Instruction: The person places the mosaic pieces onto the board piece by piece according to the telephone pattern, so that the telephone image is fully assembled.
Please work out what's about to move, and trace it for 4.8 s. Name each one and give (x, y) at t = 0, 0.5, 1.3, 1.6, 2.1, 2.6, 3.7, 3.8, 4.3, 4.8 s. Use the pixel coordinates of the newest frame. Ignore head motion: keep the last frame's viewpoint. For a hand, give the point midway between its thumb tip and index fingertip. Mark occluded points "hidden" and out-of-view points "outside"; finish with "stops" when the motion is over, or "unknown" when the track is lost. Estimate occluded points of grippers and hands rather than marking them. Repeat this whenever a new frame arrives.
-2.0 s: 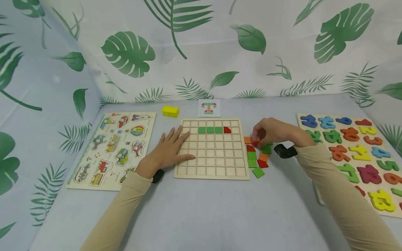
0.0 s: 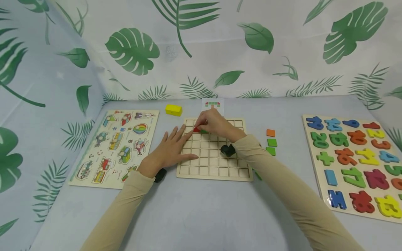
right hand: (203, 128) (203, 128) (202, 128) (202, 128) (204, 130) (234, 125) (277, 144) stops

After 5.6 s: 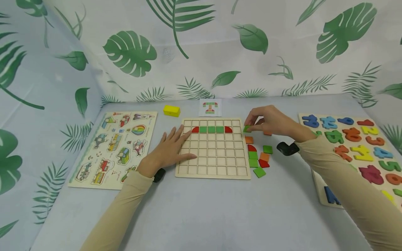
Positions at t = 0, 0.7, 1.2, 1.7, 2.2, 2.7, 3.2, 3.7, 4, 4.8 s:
green square tile: (247, 129) (231, 135) stops
right hand: (254, 130) (238, 133) (235, 135) (234, 136) (234, 136) (236, 137) (256, 133) (271, 149) stops

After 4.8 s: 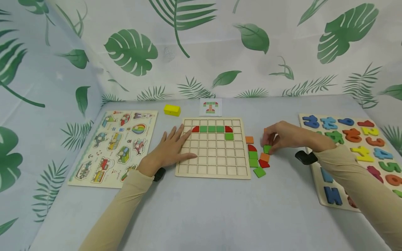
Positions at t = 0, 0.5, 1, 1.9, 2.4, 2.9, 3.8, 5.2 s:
green square tile: (267, 149) (261, 140) (221, 126) (195, 135) stops
right hand: (272, 151) (267, 141) (228, 125) (200, 133) (200, 134) (200, 134) (199, 134) (247, 133)

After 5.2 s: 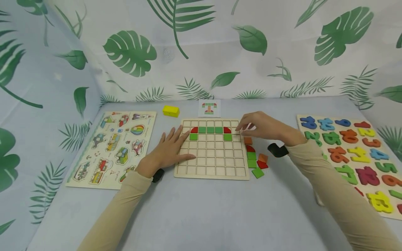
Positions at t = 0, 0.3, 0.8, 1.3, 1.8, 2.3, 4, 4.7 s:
orange square tile: (265, 132) (265, 132) (264, 133) (265, 133) (265, 132) (256, 127) (210, 137) (210, 137)
right hand: (245, 134) (267, 133) (270, 134) (271, 134) (270, 133) (262, 127) (216, 135) (216, 136)

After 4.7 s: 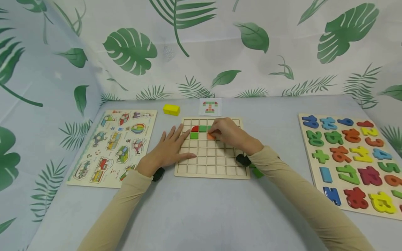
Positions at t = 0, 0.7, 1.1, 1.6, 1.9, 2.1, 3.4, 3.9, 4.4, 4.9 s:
orange square tile: (249, 140) (249, 140) (249, 140) (249, 139) (249, 139) (252, 138) (254, 135) (236, 129) (214, 134) (212, 141)
right hand: (217, 135) (229, 134) (248, 135) (254, 139) (254, 138) (257, 138) (259, 136) (240, 128) (220, 134) (217, 139)

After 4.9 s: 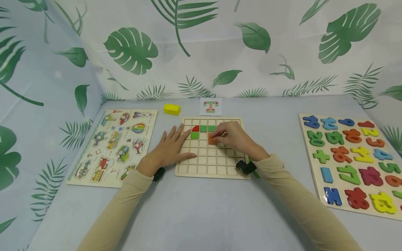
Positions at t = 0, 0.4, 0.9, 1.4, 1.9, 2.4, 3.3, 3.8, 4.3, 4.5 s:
right hand: (218, 139) (217, 140) (216, 141) (217, 142) (218, 143) (229, 137) (269, 160) (271, 154) stops

